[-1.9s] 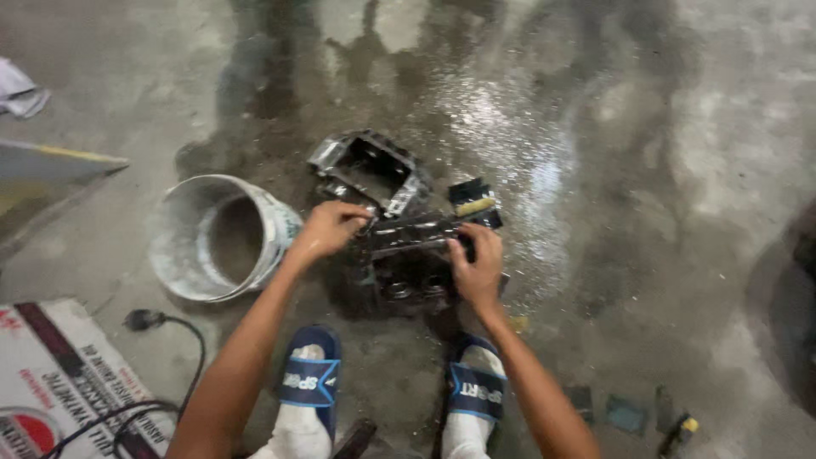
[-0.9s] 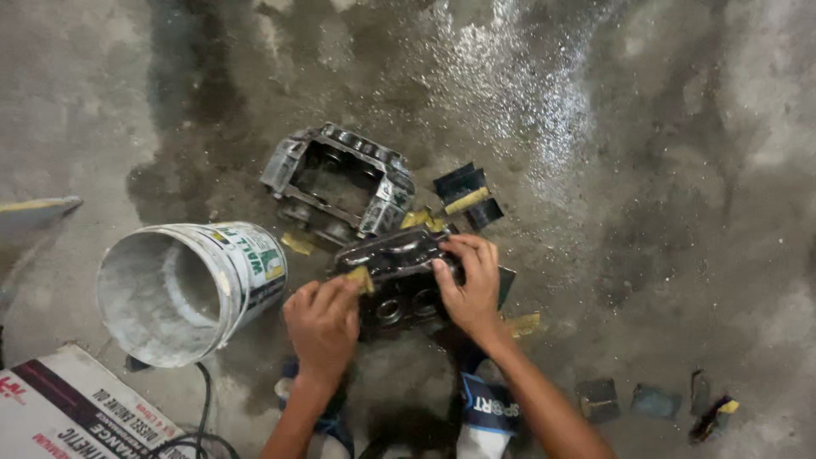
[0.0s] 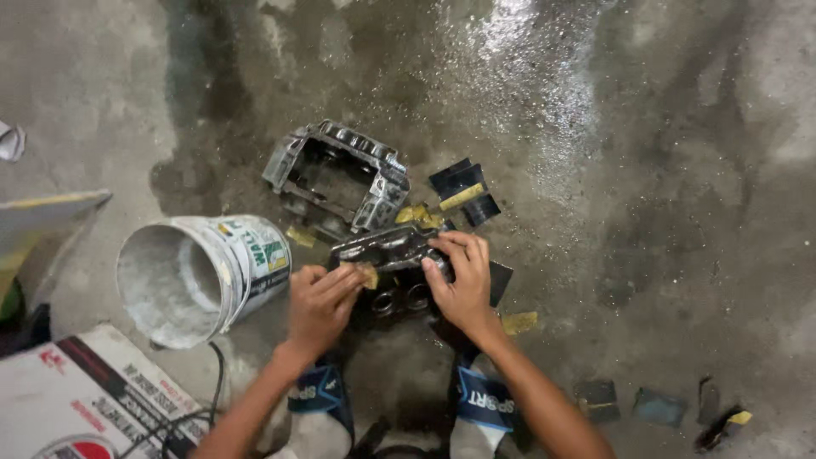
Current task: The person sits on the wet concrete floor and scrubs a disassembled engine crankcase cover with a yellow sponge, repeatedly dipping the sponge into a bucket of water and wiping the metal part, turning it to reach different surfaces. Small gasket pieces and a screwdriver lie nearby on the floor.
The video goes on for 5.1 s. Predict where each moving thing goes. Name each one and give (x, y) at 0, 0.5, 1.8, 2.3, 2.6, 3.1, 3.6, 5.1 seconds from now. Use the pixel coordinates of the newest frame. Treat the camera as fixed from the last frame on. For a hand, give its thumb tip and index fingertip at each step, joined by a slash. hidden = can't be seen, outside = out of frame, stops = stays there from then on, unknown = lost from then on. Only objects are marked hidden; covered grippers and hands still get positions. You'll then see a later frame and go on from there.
dark metal housing: (398, 273) (396, 275) (418, 275) (419, 269) (418, 262) (417, 274) (402, 281) (417, 274)
small yellow scrubbing sponge: (367, 275) (372, 259) hidden (408, 262) (413, 254) (439, 267) stops
left hand: (367, 288)/(372, 272) (364, 284)/(371, 264) (396, 263)/(391, 238) (385, 277)/(386, 262) (386, 273)/(385, 259) (388, 282)/(386, 264) (283, 310)/(280, 294) (394, 281)/(379, 264)
right hand: (426, 261)/(435, 243) (430, 257)/(437, 242) (473, 246)/(475, 232) (440, 270)/(430, 257) (444, 256)/(440, 249) (480, 283)/(478, 282) (383, 342)/(391, 296) (476, 315)/(472, 301)

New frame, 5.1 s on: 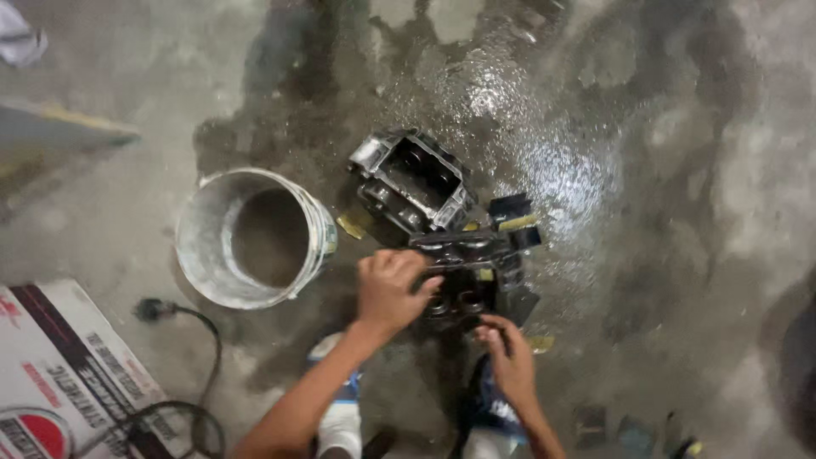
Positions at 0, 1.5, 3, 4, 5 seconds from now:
dark metal housing: (465, 278) (458, 280) (452, 284) (450, 287) (469, 282)
small yellow scrubbing sponge: (485, 274) (485, 274) hidden hidden (450, 260)
left hand: (435, 282)/(423, 264) (413, 266)/(414, 262) (407, 267)/(411, 265) (292, 256)/(291, 252) (432, 297)/(413, 260)
right hand: (487, 332)/(481, 319) (484, 334)/(487, 316) (462, 259)/(478, 233) (475, 259)/(484, 240) (449, 279)/(450, 268)

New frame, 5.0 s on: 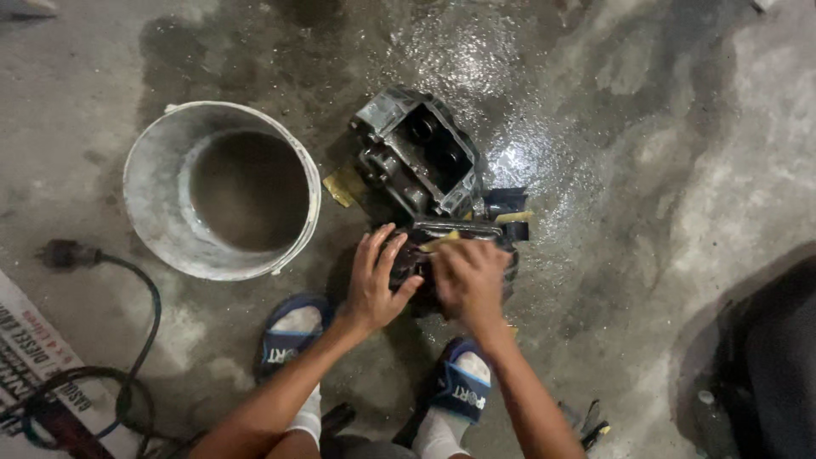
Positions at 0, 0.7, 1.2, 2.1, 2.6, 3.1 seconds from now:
small yellow scrubbing sponge: (440, 241) hidden hidden hidden (481, 265) (477, 268)
left hand: (413, 275)/(400, 235) (417, 279)/(400, 234) (416, 277)/(400, 232) (416, 276)/(401, 232) (425, 283)/(418, 241) (265, 218)/(270, 207)
right hand: (435, 260)/(439, 249) (432, 257)/(436, 250) (435, 253)/(440, 246) (428, 253)/(433, 245) (485, 278)/(487, 270) (487, 264)/(503, 240)

